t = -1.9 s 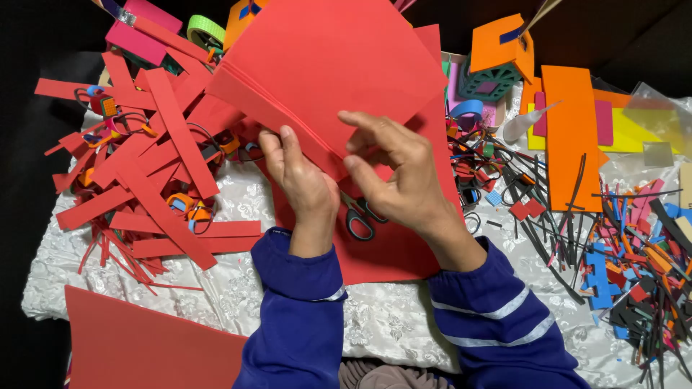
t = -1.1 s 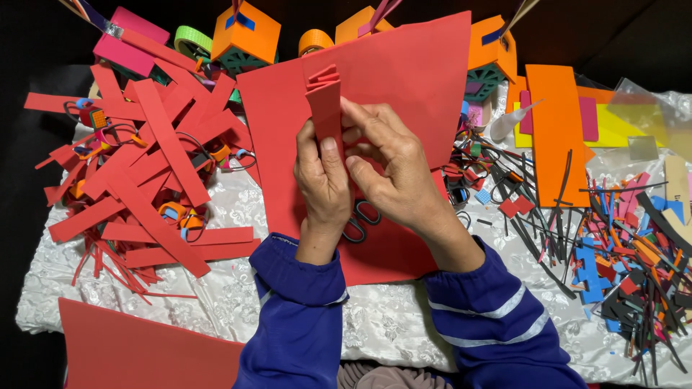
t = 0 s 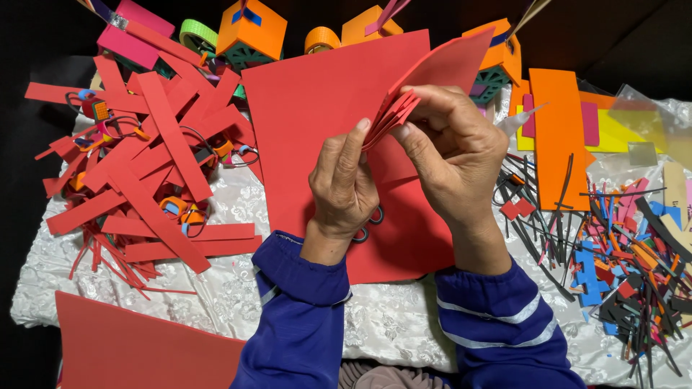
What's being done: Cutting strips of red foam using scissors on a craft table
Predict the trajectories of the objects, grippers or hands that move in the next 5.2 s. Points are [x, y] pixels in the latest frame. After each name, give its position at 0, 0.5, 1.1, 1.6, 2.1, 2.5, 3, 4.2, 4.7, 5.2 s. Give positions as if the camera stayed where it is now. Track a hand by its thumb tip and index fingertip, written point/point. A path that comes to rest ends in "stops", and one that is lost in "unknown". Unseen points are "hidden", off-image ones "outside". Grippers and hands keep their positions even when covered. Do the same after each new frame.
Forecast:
red foam sheet: [438, 73] [461, 71] [385, 66] [296, 66] [305, 68] [287, 60] [260, 56] [294, 46] [285, 41] [295, 41]
stack of red foam strips: [387, 121] [390, 137] [321, 119] [271, 105] [277, 102] [252, 100] [235, 103] [255, 110] [251, 105] [257, 107]
black-handled scissors: [365, 223] [365, 223] [365, 223] [339, 205] [382, 161] [378, 163] [399, 151] [380, 152] stops
left hand: [356, 148]/[359, 123] [363, 154]/[355, 126] [328, 129]/[317, 148] [292, 123]/[292, 127] [290, 122]/[294, 121] [277, 120]/[272, 102] [272, 119]/[257, 101] [298, 128]/[278, 107] [291, 127]/[272, 105] [296, 125]/[277, 102]
right hand: [395, 121]/[406, 93] [423, 127]/[409, 113] [379, 137]/[396, 97] [354, 227]/[356, 202] [400, 179]/[379, 138] [394, 176]/[380, 150] [393, 174]/[398, 136] [376, 182]/[377, 138] stops

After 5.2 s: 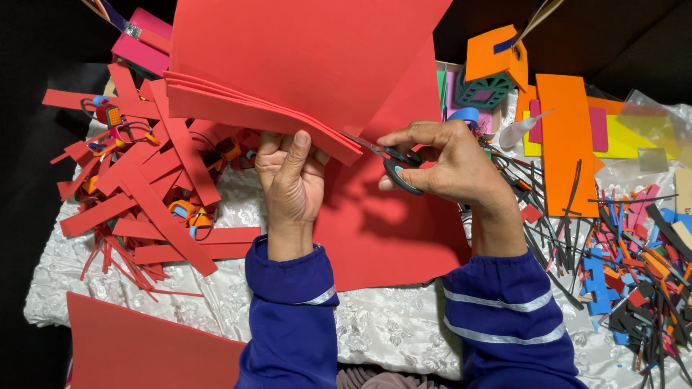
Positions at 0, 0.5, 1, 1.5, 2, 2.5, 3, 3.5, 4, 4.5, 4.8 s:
red foam sheet: [303, 49] [302, 48] [298, 49] [294, 50] [304, 55] [307, 55] [295, 53] [306, 58] [327, 59] [345, 62] [336, 62]
stack of red foam strips: [265, 112] [264, 114] [261, 114] [259, 115] [261, 117] [264, 118] [261, 116] [270, 118] [278, 117] stops
left hand: [303, 130]/[285, 108] [304, 133]/[285, 110] [304, 136]/[286, 113] [299, 133]/[279, 112] [301, 136]/[282, 116] [303, 136]/[285, 116] [301, 133]/[283, 112] [310, 135]/[294, 114] [318, 135]/[304, 116] [327, 140]/[315, 122] [323, 137]/[310, 121]
right hand: [383, 186]/[382, 144] [374, 185]/[376, 144] [374, 183]/[374, 145] [372, 180]/[372, 143] [367, 189]/[370, 151] [370, 186]/[373, 149] [370, 180]/[371, 146] [373, 172]/[378, 139] [368, 180]/[378, 143] [370, 180]/[388, 157] [369, 175]/[381, 145]

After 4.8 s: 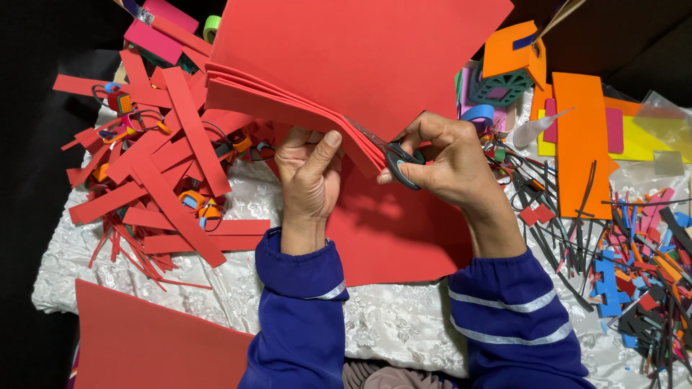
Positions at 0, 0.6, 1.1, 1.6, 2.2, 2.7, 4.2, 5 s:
red foam sheet: [355, 54] [288, 48] [331, 52] [355, 62] [369, 64] [376, 66] [382, 67] [397, 67]
stack of red foam strips: [296, 108] [276, 114] [302, 115] [297, 114] [306, 118] [307, 120] [311, 121] [325, 126]
black-handled scissors: [389, 149] [428, 128] [392, 130] [373, 167] [382, 168] [385, 164] stops
left hand: [338, 131]/[326, 113] [317, 125]/[298, 101] [342, 127]/[324, 110] [305, 127]/[294, 118] [317, 120]/[309, 121] [319, 126]/[311, 122] [325, 127]/[316, 120] [342, 136]/[334, 126]
right hand: [382, 170]/[395, 141] [397, 134]/[440, 94] [367, 140]/[387, 113] [361, 194]/[368, 156] [372, 200]/[370, 167] [380, 197]/[371, 155] [371, 195]/[361, 153] [374, 198]/[367, 157]

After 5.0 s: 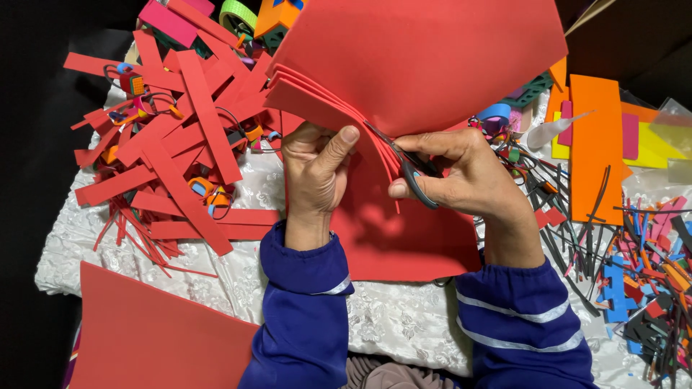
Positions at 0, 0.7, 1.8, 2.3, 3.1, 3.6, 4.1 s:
red foam sheet: [419, 59] [422, 58] [424, 46] [418, 51] [406, 45] [328, 12] [407, 85]
stack of red foam strips: [342, 117] [344, 118] [364, 117] [366, 130] [360, 150] [346, 153] [409, 204]
black-handled scissors: [404, 160] [398, 154] [397, 147] [397, 153] [391, 142] [436, 132] [546, 86]
left hand: [359, 128]/[351, 118] [356, 132]/[351, 116] [371, 130]/[361, 108] [369, 140]/[357, 135] [354, 116]/[337, 98] [304, 98]/[286, 104] [314, 115]/[349, 100]
right hand: [389, 192]/[384, 150] [388, 183]/[384, 143] [381, 166]/[384, 135] [379, 171]/[381, 141] [379, 159]/[383, 135] [411, 156]/[418, 114] [495, 107]/[521, 71]

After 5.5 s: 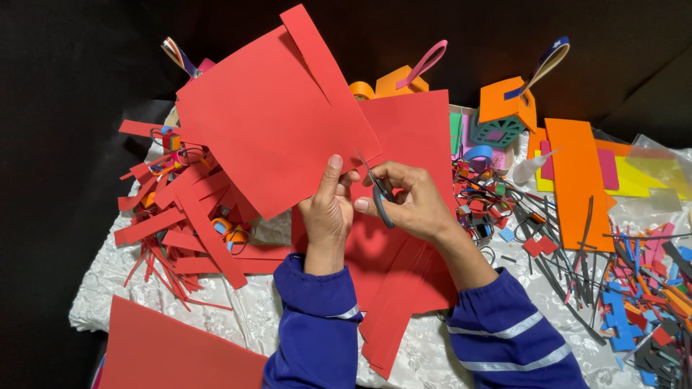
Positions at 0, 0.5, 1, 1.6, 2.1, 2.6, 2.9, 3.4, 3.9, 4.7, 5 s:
red foam sheet: [270, 119] [270, 118] [268, 117] [258, 117] [261, 118] [264, 118] [263, 119] [272, 117] [281, 114] [291, 114] [294, 115]
black-handled scissors: [376, 188] [375, 189] [376, 189] [376, 187] [376, 188] [377, 186] [376, 184] [378, 183] [379, 180] [385, 176] [388, 173]
left hand: [335, 156]/[314, 144] [333, 158]/[312, 147] [332, 157]/[309, 142] [333, 156]/[307, 141] [334, 156]/[307, 140] [336, 156]/[310, 141] [333, 156]/[307, 140] [340, 155]/[315, 140] [345, 155]/[326, 143] [360, 158]/[345, 145] [360, 162]/[338, 139]
right hand: [360, 202]/[365, 183] [359, 207]/[362, 184] [360, 204]/[363, 181] [362, 202]/[363, 182] [362, 203]/[364, 182] [360, 203]/[362, 181] [361, 202]/[361, 179] [360, 200]/[361, 177] [365, 197]/[382, 154] [362, 190]/[389, 143] [362, 188]/[388, 142]

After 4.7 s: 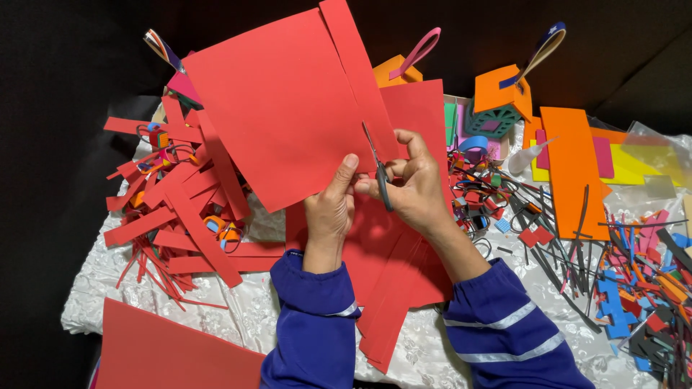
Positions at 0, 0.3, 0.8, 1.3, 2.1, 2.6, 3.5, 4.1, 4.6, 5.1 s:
red foam sheet: [281, 108] [285, 108] [290, 106] [304, 107] [276, 129] [275, 117] [294, 113] [292, 112] [274, 116] [264, 117]
black-handled scissors: [379, 170] [383, 167] [387, 165] [392, 162] [499, 185] [457, 157] [454, 173] [451, 164] [467, 171] [467, 171]
single red foam strip: hidden hidden hidden hidden [416, 141] [416, 141] [416, 141] [416, 141] [381, 160] [372, 260]
left hand: [354, 152]/[338, 139] [354, 156]/[331, 132] [360, 159]/[333, 131] [363, 162]/[344, 138] [334, 155]/[310, 149] [340, 156]/[313, 145] [341, 168]/[324, 158] [340, 166]/[321, 155] [329, 161]/[306, 150] [319, 157]/[293, 145]
right hand: [356, 185]/[383, 136] [357, 183]/[382, 135] [357, 179]/[387, 126] [367, 173]/[393, 129] [513, 222]/[468, 180] [460, 169]/[475, 153] [458, 178]/[461, 174] [451, 168]/[453, 166] [403, 190]/[398, 179] [396, 235]/[385, 239]

